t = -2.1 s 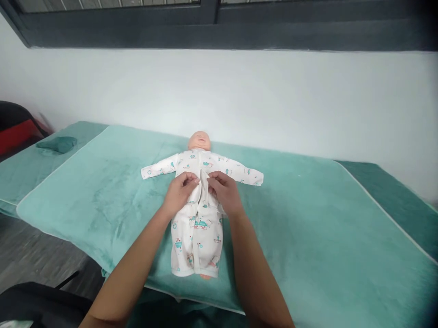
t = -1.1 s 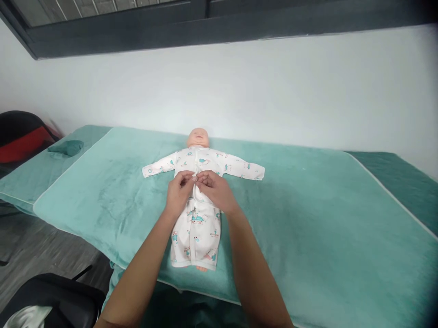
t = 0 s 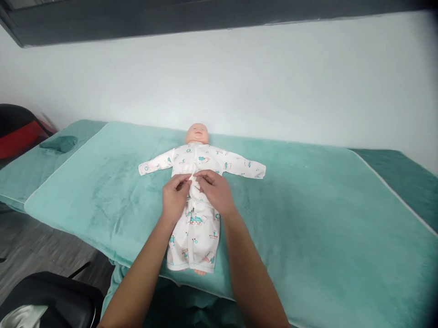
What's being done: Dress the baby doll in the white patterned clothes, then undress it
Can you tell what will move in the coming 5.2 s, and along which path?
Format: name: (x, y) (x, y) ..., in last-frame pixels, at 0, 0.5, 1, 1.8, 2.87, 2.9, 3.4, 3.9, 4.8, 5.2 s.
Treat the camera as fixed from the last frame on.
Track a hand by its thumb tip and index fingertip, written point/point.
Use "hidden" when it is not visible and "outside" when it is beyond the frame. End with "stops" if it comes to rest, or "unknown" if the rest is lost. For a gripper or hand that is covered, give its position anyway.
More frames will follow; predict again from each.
left hand: (190, 181)/(193, 177) (192, 182)/(192, 178) (191, 182)/(191, 179) (193, 183)/(193, 181) (190, 183)/(190, 180) (190, 183)/(190, 180) (190, 184)/(188, 180) (186, 181)/(187, 179) (140, 166)/(143, 156) (135, 167)/(135, 156)
right hand: (198, 178)/(194, 178) (198, 178)/(196, 180) (197, 179)/(195, 181) (196, 181)/(195, 182) (194, 181)/(194, 184) (194, 181)/(194, 184) (193, 182)/(192, 183) (195, 181)/(194, 182) (242, 170)/(248, 163) (239, 179)/(238, 168)

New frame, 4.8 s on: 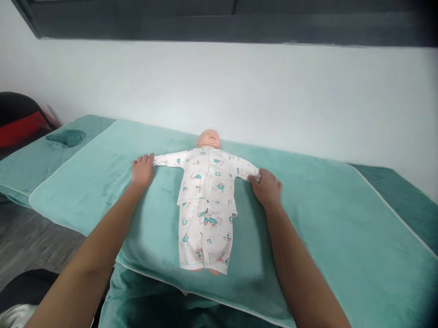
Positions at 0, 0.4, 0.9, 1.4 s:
left hand: (151, 165)/(154, 155) (145, 166)/(146, 155) (185, 250)/(188, 232) (182, 268)/(191, 269)
right hand: (251, 176)/(257, 169) (251, 184)/(250, 173) (222, 272)/(223, 269) (230, 288)/(233, 292)

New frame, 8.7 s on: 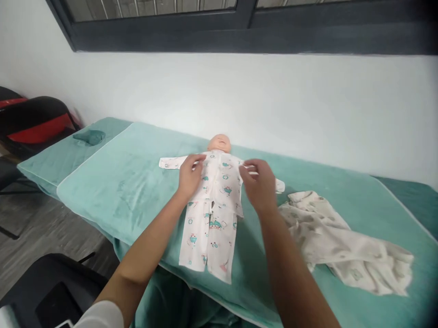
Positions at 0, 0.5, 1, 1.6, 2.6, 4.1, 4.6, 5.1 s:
left hand: (201, 161)/(207, 158) (215, 155)/(222, 152) (215, 159)/(221, 160) (220, 167)/(221, 165) (218, 180)/(218, 181) (219, 166)/(216, 168) (217, 165)/(219, 162) (178, 154)/(176, 154)
right hand: (241, 168)/(244, 166) (220, 157)/(222, 163) (228, 158)/(227, 153) (223, 165)/(223, 161) (221, 180)/(220, 177) unknown

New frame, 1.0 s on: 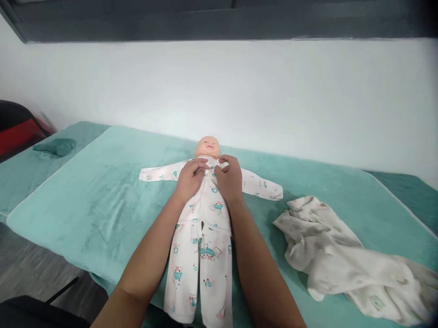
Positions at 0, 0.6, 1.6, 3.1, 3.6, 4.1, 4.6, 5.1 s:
white patterned baby shirt: (207, 191) (206, 192) (205, 191) (205, 192) (206, 193) (199, 187) (216, 188) (206, 186)
left hand: (202, 170)/(209, 170) (208, 179)/(210, 177) (207, 199)/(207, 198) (207, 179)/(204, 182) (206, 177)/(207, 173) (160, 165)/(157, 164) (186, 167)/(195, 162) (176, 165)/(179, 162)
right hand: (217, 168)/(216, 161) (212, 177)/(212, 172) (211, 197)/(209, 192) unknown

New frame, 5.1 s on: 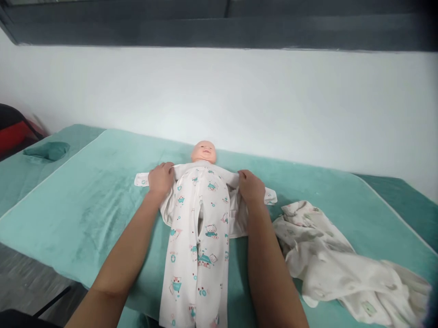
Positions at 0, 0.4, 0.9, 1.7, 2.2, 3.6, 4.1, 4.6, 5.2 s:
white patterned baby shirt: (203, 190) (205, 191) (204, 193) (215, 194) (206, 190) (217, 193) (219, 195) (200, 193) (200, 193)
white patterned baby pants: (198, 250) (198, 250) (198, 250) (198, 250) (198, 250) (198, 250) (198, 250) (193, 246) (189, 257)
baby doll: (201, 202) (200, 201) (199, 200) (204, 200) (205, 202) (192, 189) (195, 197) (192, 194) (192, 194)
left hand: (173, 169)/(176, 166) (174, 167)/(174, 168) (174, 166)/(175, 171) (161, 171)/(165, 156) (173, 173)/(175, 162) (221, 165)/(226, 160) (223, 176)/(226, 172) (194, 181)/(192, 170) (183, 186)/(177, 199)
right hand: (242, 174)/(237, 173) (183, 170)/(183, 170) (181, 174)/(178, 169) (192, 166)/(191, 164) (215, 171)/(208, 165) (256, 183)/(259, 179) (273, 181)/(277, 179) (203, 186)/(206, 171) (211, 192)/(222, 207)

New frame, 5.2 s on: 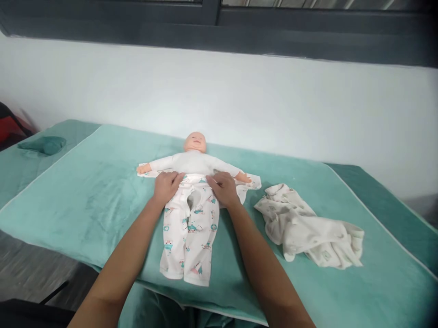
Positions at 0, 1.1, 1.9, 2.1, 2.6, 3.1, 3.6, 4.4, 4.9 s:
white patterned baby pants: (190, 228) (187, 236) (183, 238) (182, 243) (181, 256) outside outside outside (127, 264)
left hand: (182, 173)/(176, 185) (177, 218)/(170, 209) (174, 240)/(168, 235) (173, 268)/(170, 235) (166, 274)/(171, 247) unknown
right hand: (207, 177)/(216, 189) (200, 220)/(209, 216) unknown

